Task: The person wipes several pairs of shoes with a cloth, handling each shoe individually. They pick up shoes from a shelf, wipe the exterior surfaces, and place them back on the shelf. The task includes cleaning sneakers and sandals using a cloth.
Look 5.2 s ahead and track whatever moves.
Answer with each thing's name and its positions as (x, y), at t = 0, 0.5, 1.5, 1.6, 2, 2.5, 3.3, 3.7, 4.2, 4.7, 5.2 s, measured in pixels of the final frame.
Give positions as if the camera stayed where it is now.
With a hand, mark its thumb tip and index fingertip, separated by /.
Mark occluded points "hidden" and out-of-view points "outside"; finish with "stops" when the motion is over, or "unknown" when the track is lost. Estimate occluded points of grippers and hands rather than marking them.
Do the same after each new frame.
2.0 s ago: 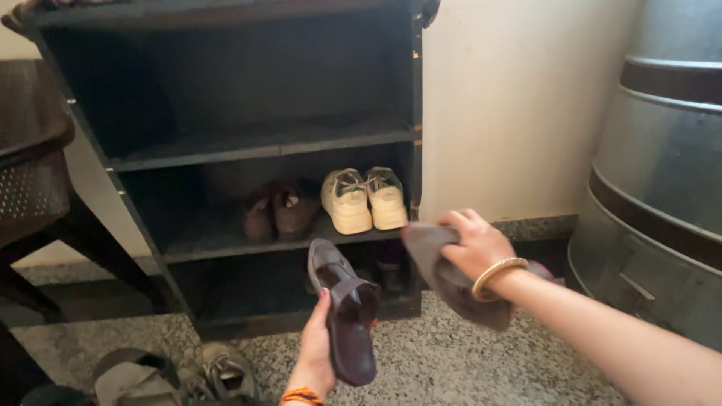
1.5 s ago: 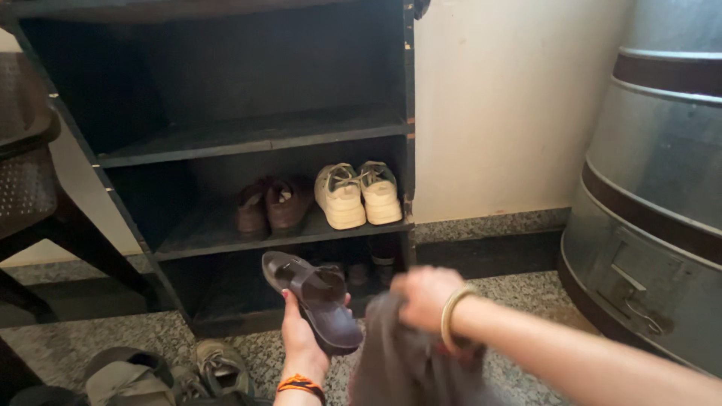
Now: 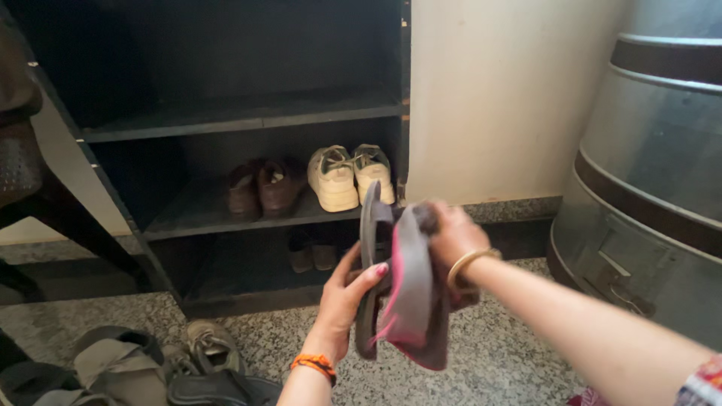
dark brown sandal: (373, 265) (374, 314) (360, 308) (357, 311) (358, 296) (370, 305) (383, 333) (378, 329) (341, 310) (350, 299) (356, 297)
gray cloth with pink trim: (417, 288) (413, 298) (370, 251) (363, 270) (412, 244) (425, 243) (374, 274) (417, 277) (454, 304) (426, 309) (433, 306)
left hand: (379, 269)/(361, 247) (377, 276)/(389, 273) (328, 266)/(369, 268) (334, 268)/(377, 275) (327, 266)/(371, 277) (359, 286)/(377, 298) (369, 310)/(375, 324) (362, 313)/(376, 327) (313, 297)/(341, 297) (328, 283)/(366, 282) (341, 288)/(375, 285)
right hand: (437, 228)/(424, 194) (421, 232)/(400, 204) (413, 259)/(377, 227) (413, 281)/(377, 260) (429, 246)/(396, 216) (441, 239)/(411, 201) (413, 285)/(372, 271) (428, 257)/(387, 234) (451, 258)/(431, 237) (432, 277)/(408, 259) (427, 286)/(407, 268)

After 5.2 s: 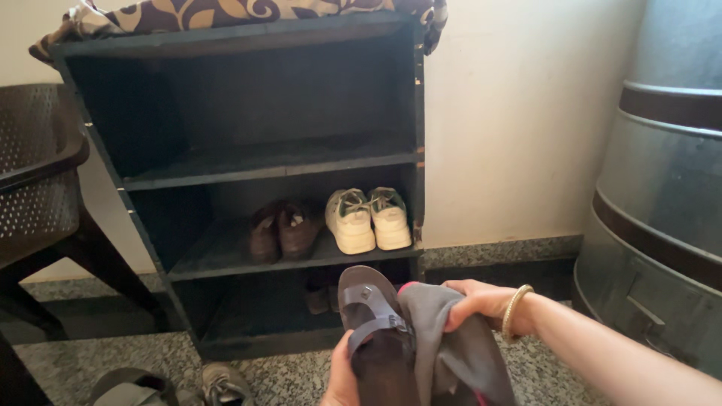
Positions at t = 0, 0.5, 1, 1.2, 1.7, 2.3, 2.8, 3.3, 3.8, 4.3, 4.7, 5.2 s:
dark brown sandal: (376, 336) (375, 337) (385, 339) (388, 342) (403, 342) (407, 336) (415, 337) (412, 345) (395, 335) (392, 302) (378, 297) (405, 333)
gray cloth with pink trim: (453, 347) (441, 355) (432, 351) (441, 371) (466, 337) (456, 376) (499, 355) (468, 343) (516, 355) (448, 389) (418, 376) (474, 352)
left hand: (361, 326)/(395, 324) (362, 329)/(396, 330) (378, 341)/(411, 337) (385, 345)/(405, 340) (392, 356)/(422, 352) (403, 336)/(428, 344) (405, 328)/(417, 334) (405, 328)/(416, 335) (384, 319)/(397, 327) (372, 300)/(421, 295) (358, 300)/(399, 298) (364, 296)/(410, 297)
right hand: (447, 326)/(426, 308) (434, 280)/(434, 281) (403, 315)/(408, 273) (405, 302)/(408, 268) (434, 253)/(446, 251) (421, 294)/(427, 285) (452, 274)/(464, 263) (440, 287)/(416, 271) (461, 280)/(454, 280) (404, 307)/(406, 303) (390, 324)/(385, 313) (428, 283)/(419, 282)

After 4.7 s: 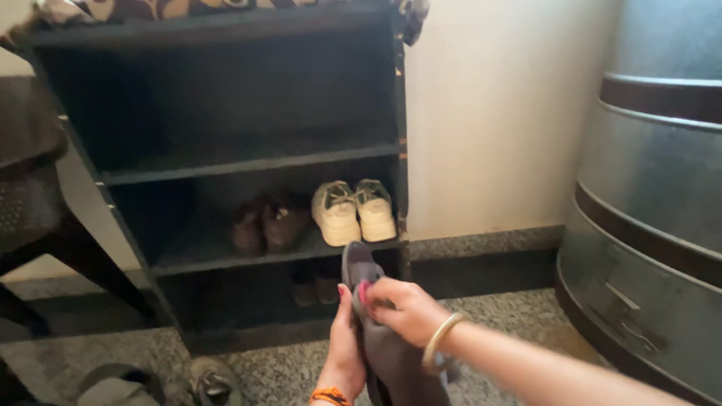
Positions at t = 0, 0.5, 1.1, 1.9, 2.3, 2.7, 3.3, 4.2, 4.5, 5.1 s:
dark brown sandal: (362, 288) (388, 322) (376, 319) (342, 316) (343, 318) (353, 316) (339, 316) (372, 317) (363, 317) (361, 315)
gray cloth with pink trim: (400, 363) (453, 339) (446, 352) (424, 349) (413, 353) (419, 328) (408, 345) (423, 361) (437, 369) (412, 383)
left hand: (341, 291)/(383, 288) (347, 287)/(393, 287) (335, 281)/(387, 290) (291, 292)/(351, 288) (292, 286)/(351, 282) (312, 292)/(370, 292) (318, 295)/(324, 294) (369, 294)/(372, 291) (361, 291)/(366, 290) (334, 293)/(366, 288)
right hand: (373, 314)/(368, 303) (409, 273)/(400, 271) (406, 299)/(395, 299) (408, 291)/(396, 282) (401, 314)/(389, 301) (397, 276)/(395, 262) (392, 292)/(382, 276) (418, 290)/(403, 280) (417, 305)/(393, 297) (396, 308)/(380, 294)

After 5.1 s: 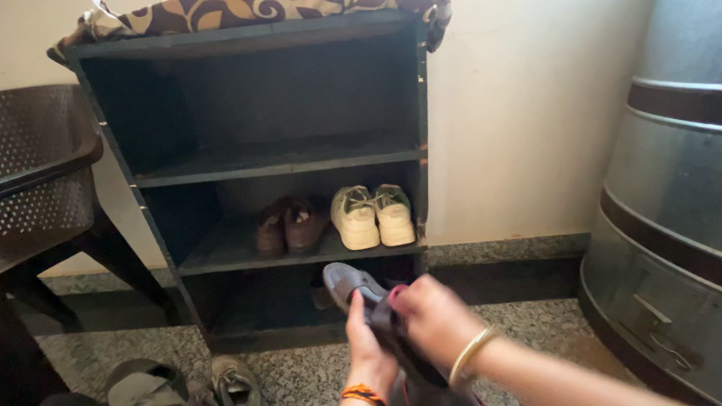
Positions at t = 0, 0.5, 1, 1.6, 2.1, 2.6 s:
dark brown sandal: (377, 316) (342, 293) (345, 302) (346, 293) (353, 312) (382, 310)
gray cloth with pink trim: (429, 386) (398, 385) (426, 392) (407, 379) (453, 357) (443, 351)
left hand: (350, 293)/(382, 288) (314, 275)/(352, 270) (325, 281)/(342, 275) (332, 273)/(341, 274) (328, 278)/(347, 279) (340, 285)/(394, 284)
right hand: (413, 310)/(397, 295) (396, 335)/(366, 317) (414, 352)/(401, 329) (397, 334)/(362, 308) (419, 300)/(385, 282) (426, 296)/(389, 277)

